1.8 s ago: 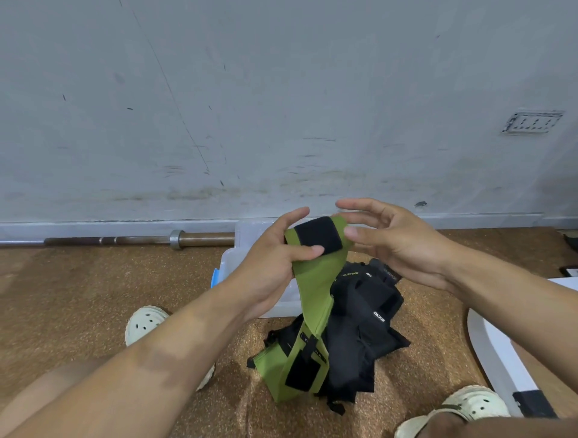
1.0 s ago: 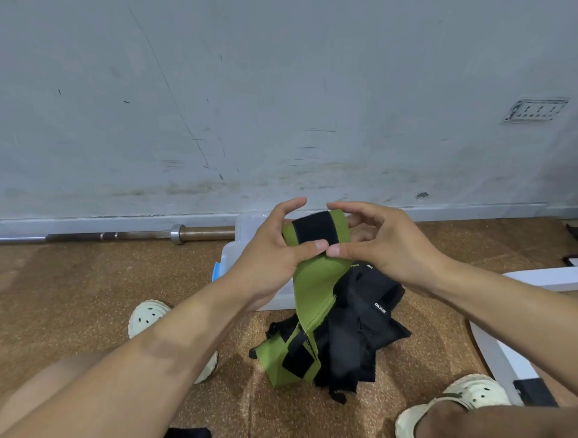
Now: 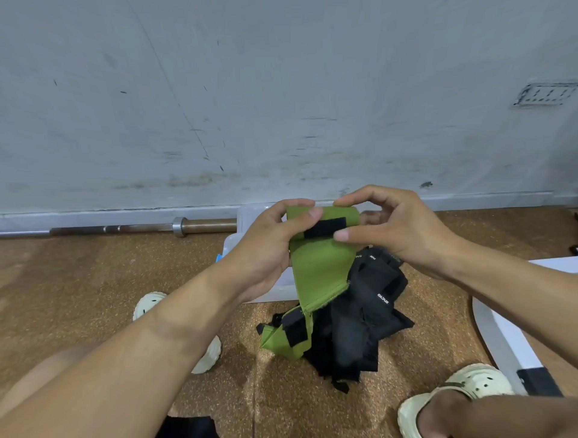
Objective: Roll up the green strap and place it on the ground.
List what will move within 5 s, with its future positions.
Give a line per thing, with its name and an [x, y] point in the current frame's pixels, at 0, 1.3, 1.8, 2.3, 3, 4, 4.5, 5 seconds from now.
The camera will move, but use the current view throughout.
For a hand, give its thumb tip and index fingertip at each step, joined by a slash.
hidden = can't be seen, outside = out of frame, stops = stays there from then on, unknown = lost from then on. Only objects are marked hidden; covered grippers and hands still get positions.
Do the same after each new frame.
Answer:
green wrist strap: [321, 260] [323, 244] [318, 235] [321, 230] [320, 240] [329, 246] [326, 243] [335, 242]
left hand: [319, 215]/[319, 209] [328, 224]/[320, 206] [324, 225]/[317, 205] [335, 225]/[321, 205] [329, 236]/[316, 202] [327, 215]/[333, 219] [328, 243]/[319, 200] [319, 199]/[338, 211]
right hand: [339, 239]/[337, 210] [337, 228]/[338, 198] [340, 238]/[335, 200] [344, 232]/[339, 190] [352, 225]/[330, 199] [342, 242]/[335, 208] [340, 226]/[326, 204] [349, 236]/[345, 191]

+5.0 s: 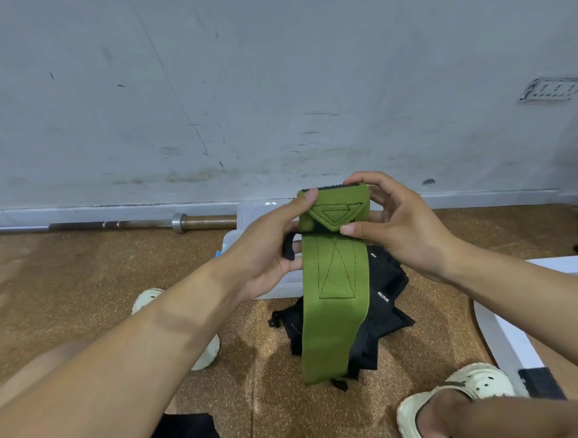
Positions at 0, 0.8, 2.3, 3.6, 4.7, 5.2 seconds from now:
green wrist strap: [334, 239] [329, 229] [343, 233] [340, 233] [354, 228] [341, 229]
left hand: [318, 195]/[337, 208] [320, 221]/[320, 200] [332, 227]/[331, 209] [329, 236]/[326, 214] [339, 243]/[329, 211] [328, 229]/[322, 217]
right hand: [348, 233]/[345, 187] [351, 224]/[334, 199] [348, 240]/[333, 212] [348, 214]/[327, 224] [351, 220]/[329, 215] [341, 213]/[327, 214]

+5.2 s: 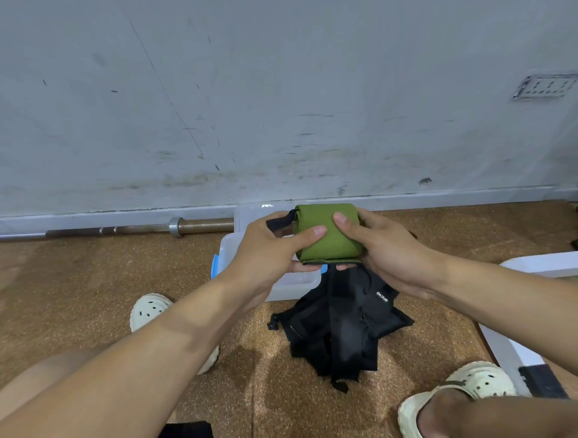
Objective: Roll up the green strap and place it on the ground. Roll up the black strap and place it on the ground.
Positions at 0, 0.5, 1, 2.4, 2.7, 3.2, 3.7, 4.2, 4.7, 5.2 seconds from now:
green wrist strap: [329, 233] [287, 212] [266, 262] [239, 318] [240, 316] [240, 324] stops
black XUEYING wrist strap: [347, 321] [347, 321] [347, 321] [347, 321] [347, 321] [347, 321] [347, 321] [343, 310] [352, 281] [313, 226]
left hand: [322, 231]/[317, 219] [292, 227]/[270, 209] [243, 284]/[232, 237] [208, 325]/[214, 293] [213, 318]/[214, 282] [228, 295]/[233, 265] [290, 277]/[292, 247] [311, 279]/[311, 242] [302, 272]/[301, 230] [287, 191]/[301, 224]
right hand: [335, 214]/[322, 216] [298, 211]/[290, 216] [265, 264]/[276, 236] [239, 326]/[255, 310] [242, 317]/[254, 311] [247, 320]/[260, 318] [315, 295]/[319, 291] [339, 290]/[362, 283] [357, 249]/[359, 249] [332, 211]/[331, 209]

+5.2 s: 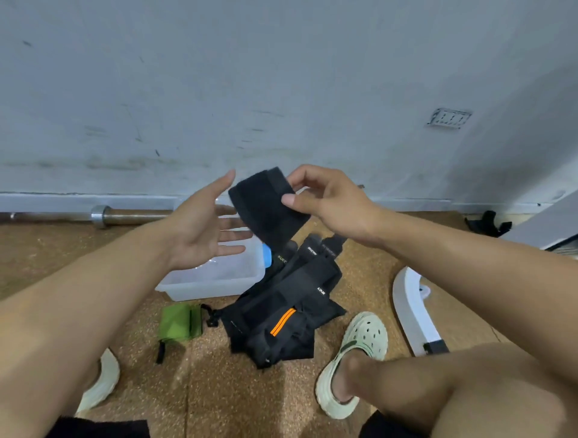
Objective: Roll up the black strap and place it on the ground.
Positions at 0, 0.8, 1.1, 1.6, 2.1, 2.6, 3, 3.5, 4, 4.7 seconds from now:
black XUEYING wrist strap: [268, 208] [233, 239] [235, 252] [233, 251] [242, 243] [225, 247] [225, 244] [229, 250] [225, 260] [236, 253]
black XUEYING wrist strap: [298, 282] [298, 282] [298, 282] [298, 282] [288, 271] [289, 232] [313, 236] [279, 203] [267, 201] [279, 217]
left hand: [241, 178]/[252, 213] [222, 243]/[245, 218] [239, 223]/[246, 220] [239, 233]/[241, 227] [249, 224]/[249, 221] [224, 212]/[227, 211] [221, 203]/[227, 204] [237, 222]/[246, 221] [236, 226]/[244, 211] [273, 239]/[267, 238]
right hand: [284, 198]/[283, 196] [267, 210]/[251, 199] [258, 203]/[254, 196] [286, 282]/[284, 268] [300, 302]/[291, 281] [322, 233]/[313, 221] [320, 242]/[320, 251] [301, 223]/[298, 240] [303, 218]/[288, 216] [319, 223]/[299, 216]

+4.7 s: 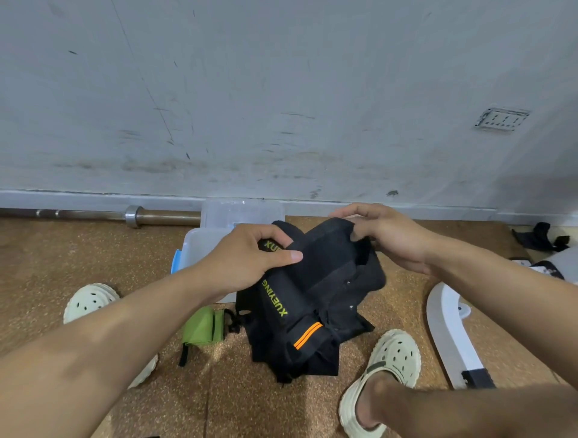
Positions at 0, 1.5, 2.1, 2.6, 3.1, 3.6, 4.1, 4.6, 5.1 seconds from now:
black XUEYING wrist strap: [262, 271] [255, 255] [262, 254] [279, 258] [305, 241] [343, 227] [312, 261] [317, 249] [340, 248]
black XUEYING wrist strap: [321, 257] [273, 238] [287, 245] hidden hidden [259, 239] [263, 238] [273, 228] [250, 258]
left hand: [301, 255]/[295, 253] [280, 229]/[270, 204] [282, 240]/[274, 204] [300, 236]/[291, 224] [303, 248]/[288, 234] [268, 208]/[256, 214] [263, 215]/[246, 167] [291, 228]/[249, 191] [243, 213]/[206, 187]
right hand: [351, 237]/[330, 228] [317, 265]/[297, 237] [308, 242]/[306, 224] [310, 224]/[313, 229] [311, 220]/[308, 215] [348, 185]/[346, 189] [309, 225]/[302, 210] [315, 198]/[304, 201] [336, 201]/[333, 178]

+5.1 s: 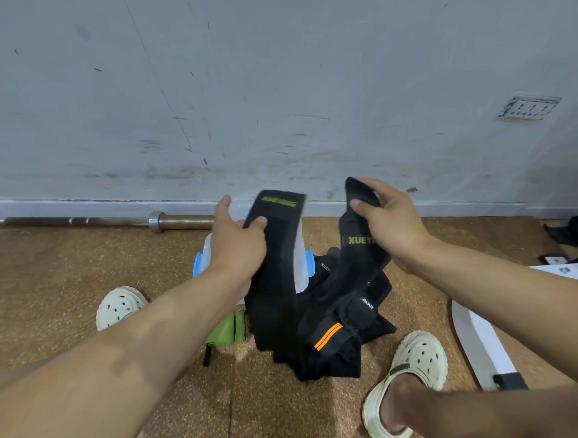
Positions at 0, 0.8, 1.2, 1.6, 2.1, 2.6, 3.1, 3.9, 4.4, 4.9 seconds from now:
black XUEYING wrist strap: [359, 248] [339, 268] [346, 268] [316, 280] [312, 278] [294, 267] [299, 275] [307, 260] [301, 272] [309, 227]
black XUEYING wrist strap: [274, 262] [289, 238] [284, 253] [283, 214] [286, 211] [292, 212] [294, 220] [281, 311] [279, 313] [288, 305]
left hand: [261, 216]/[226, 192] [296, 213]/[257, 170] [268, 207]/[234, 179] [277, 212]/[254, 178] [288, 219]/[259, 182] [291, 220]/[261, 179] [295, 225]/[258, 184] [303, 244]/[300, 197] [292, 258]/[310, 204] [325, 241]/[320, 208]
right hand: [354, 201]/[350, 178] [318, 216]/[319, 224] [327, 212]/[318, 200] [302, 224]/[304, 231] [298, 225]/[299, 232] [301, 221]/[309, 223] [302, 230]/[300, 232] [328, 221]/[311, 225] [321, 255]/[308, 246] [323, 200]/[328, 216]

